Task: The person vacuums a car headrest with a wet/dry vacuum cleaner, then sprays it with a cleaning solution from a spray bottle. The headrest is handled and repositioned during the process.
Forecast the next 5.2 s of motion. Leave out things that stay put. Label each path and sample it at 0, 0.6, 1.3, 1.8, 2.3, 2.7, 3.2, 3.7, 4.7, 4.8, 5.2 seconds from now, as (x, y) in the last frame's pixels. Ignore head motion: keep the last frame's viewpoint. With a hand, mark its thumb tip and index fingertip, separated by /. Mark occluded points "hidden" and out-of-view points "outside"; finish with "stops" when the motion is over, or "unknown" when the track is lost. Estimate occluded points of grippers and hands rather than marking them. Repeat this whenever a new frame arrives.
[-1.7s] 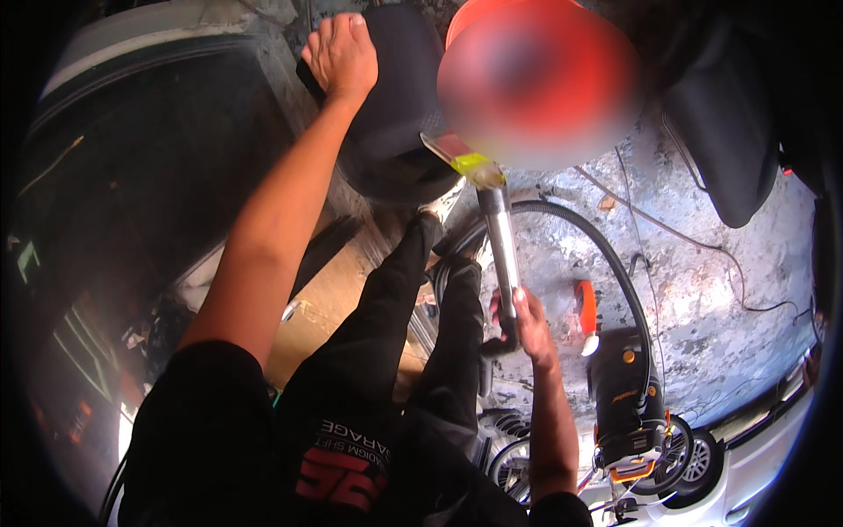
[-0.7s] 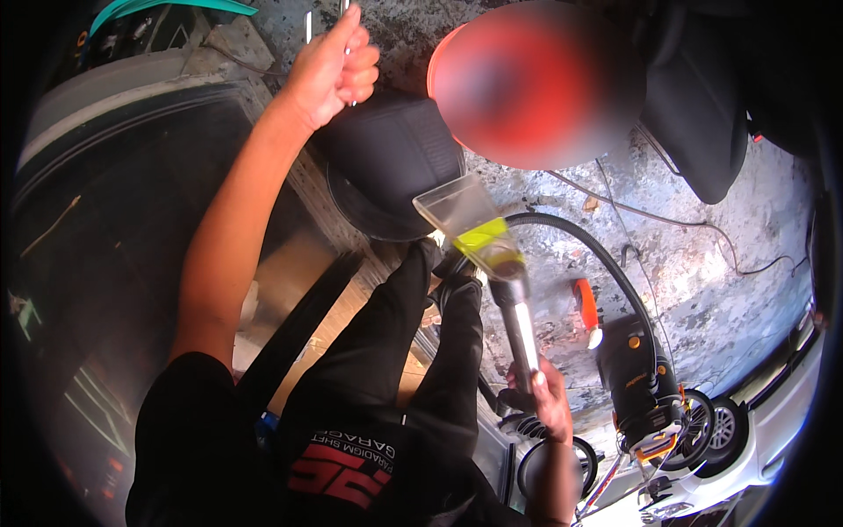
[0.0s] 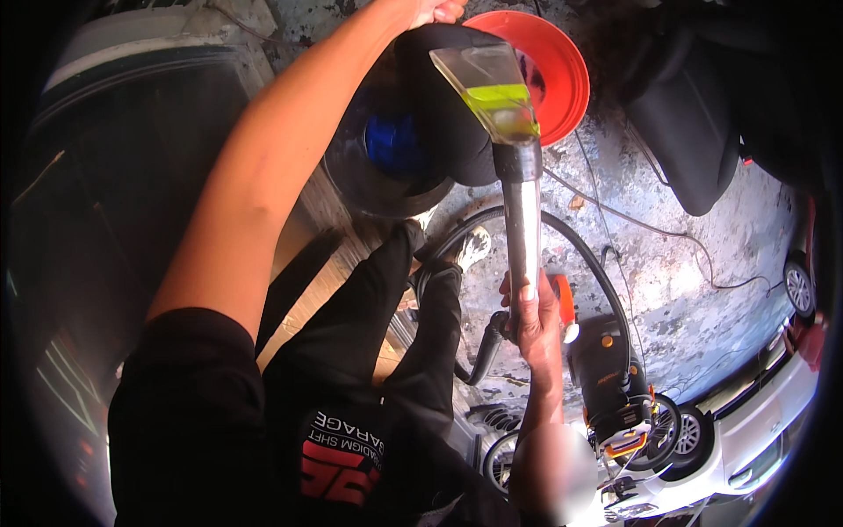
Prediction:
black car headrest: (448, 105) (452, 85) (435, 94) (420, 95) (428, 97) (453, 100) (466, 86) (458, 73) (468, 90) (465, 99) (465, 101)
vacuum wand with clear nozzle and hose: (520, 191) (500, 256) (542, 163) (511, 248) (494, 280) (538, 205) (497, 267) (510, 267) (499, 270) (494, 286) (537, 189)
right hand: (525, 283)/(512, 286) (501, 328)/(489, 324) (563, 242)/(522, 251) (524, 325)/(494, 325) (500, 345)/(477, 341) (539, 303)/(511, 298) (489, 335)/(483, 334) (503, 354)/(493, 344) (493, 336)/(483, 335) (491, 351)/(482, 348) (534, 287)/(515, 286)

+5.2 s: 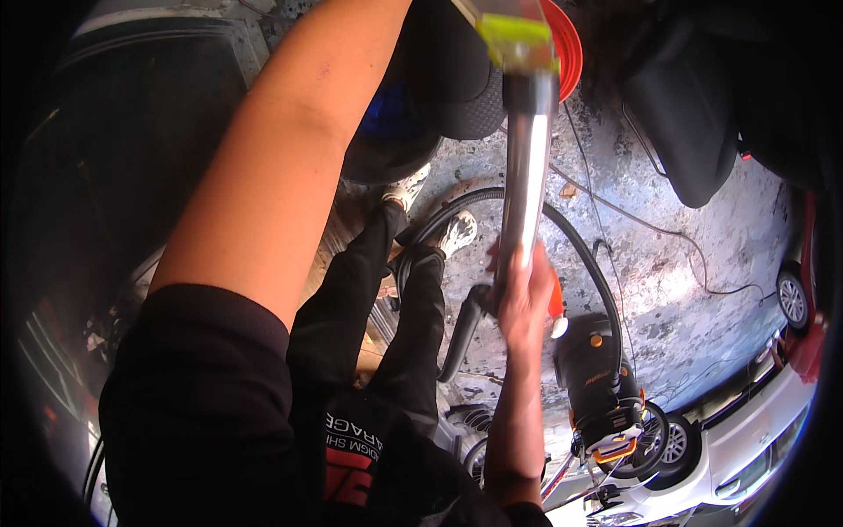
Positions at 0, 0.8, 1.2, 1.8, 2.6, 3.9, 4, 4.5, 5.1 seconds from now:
black car headrest: (454, 69) (470, 59) (431, 50) (416, 64) (433, 68) (445, 10) outside outside (440, 18)
vacuum wand with clear nozzle and hose: (526, 138) (492, 231) (487, 299) (492, 111) (456, 243) (516, 259) (496, 256) (480, 142) (452, 114)
right hand: (522, 246)/(501, 251) (479, 301)/(471, 305) (486, 370)/(472, 367) (495, 187)/(484, 200) (458, 304)/(456, 313) (505, 341)/(489, 338) (493, 335)/(479, 331) (480, 233)/(472, 244) (443, 184)/(439, 190)

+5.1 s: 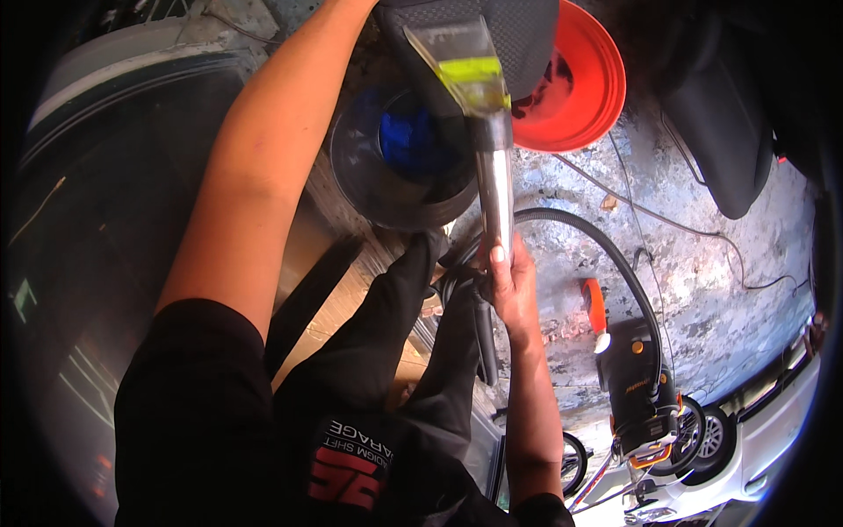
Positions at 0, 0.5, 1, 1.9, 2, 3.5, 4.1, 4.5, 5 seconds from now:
black car headrest: (468, 46) (458, 51) (478, 40) (497, 48) (500, 52) (466, 61) stops
vacuum wand with clear nozzle and hose: (494, 165) (472, 200) (532, 273) (547, 203) (548, 206) (471, 224) (553, 96) (533, 171) (524, 222)
right hand: (490, 247)/(485, 247) (474, 260)/(479, 259) (529, 359)/(516, 354) (543, 321)/(508, 319) (544, 318)/(508, 317) (487, 266)/(495, 254) (570, 174)/(556, 198) (537, 244)/(533, 252) (523, 277)/(522, 277)

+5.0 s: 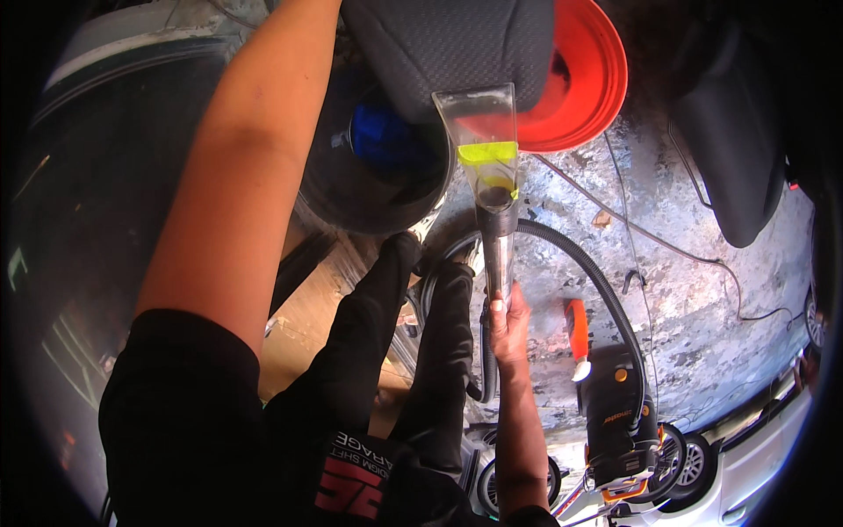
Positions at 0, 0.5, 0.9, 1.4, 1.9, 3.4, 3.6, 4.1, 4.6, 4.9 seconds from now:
black car headrest: (450, 50) (465, 46) (476, 53) (457, 59) (447, 61) (457, 57) (445, 66) (441, 64) (442, 56) (422, 52)
vacuum wand with clear nozzle and hose: (498, 235) (592, 252) (619, 23) (569, 201) (517, 261) (527, 363) (609, 339) (545, 256) (503, 279) (483, 309)
right hand: (490, 298)/(491, 297) (575, 372)/(539, 359) (696, 80)/(649, 152) (568, 291)/(544, 289) (510, 325)/(501, 324) (495, 457)/(507, 434) (553, 475)/(535, 428) (524, 383)/(504, 367) (491, 364)/(478, 349) (489, 388)/(479, 382)

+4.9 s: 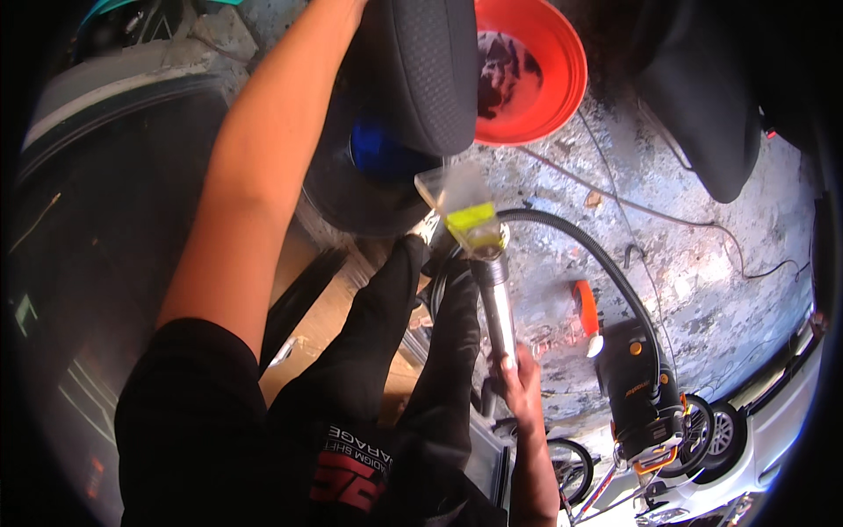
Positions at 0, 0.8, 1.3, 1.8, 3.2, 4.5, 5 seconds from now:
black car headrest: (415, 72) (417, 85) (371, 64) (353, 73) (332, 80) (337, 77) (342, 75)
vacuum wand with clear nozzle and hose: (493, 290) (525, 171) (467, 220) (448, 272) (446, 215) (466, 165) (478, 240)
right hand: (506, 359)/(497, 359) (515, 269)/(485, 263) (476, 295)/(463, 291) (469, 336)/(471, 333) (472, 276)/(440, 278) (495, 203)/(453, 227) (507, 284)/(470, 299)

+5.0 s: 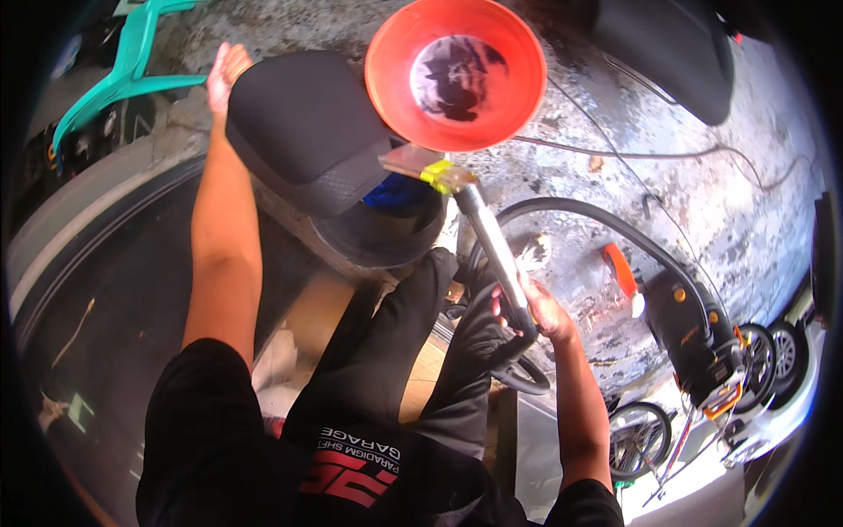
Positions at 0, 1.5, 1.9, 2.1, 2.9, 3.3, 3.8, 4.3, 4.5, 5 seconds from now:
black car headrest: (310, 132) (385, 218) (520, 253) (584, 278) (534, 281) (544, 290) (514, 284) (528, 280) (530, 302) (627, 375)
vacuum wand with clear nozzle and hose: (487, 237) (593, 216) stops
orange spray bottle: (622, 274) (622, 274) (622, 274) (622, 274) (637, 257) (645, 254) (635, 241) (627, 252) (622, 285) (681, 472)
left hand: (221, 46)/(217, 71) (294, 150)/(307, 198) (505, 252)/(485, 297) (593, 313)/(560, 339) (531, 307)/(509, 326) (538, 321)/(510, 334) (508, 311)/(487, 326) (521, 307)/(503, 320) (522, 324)/(506, 336) (619, 381)/(628, 370)
right hand: (525, 271)/(496, 294) (709, 363)/(717, 387) (708, 356)/(720, 374) (668, 297)/(676, 296) (646, 253)/(657, 255) (653, 275)/(646, 274) (640, 264)/(627, 264) (644, 264)/(640, 257) (642, 285)/(642, 291) (707, 480)/(705, 471)

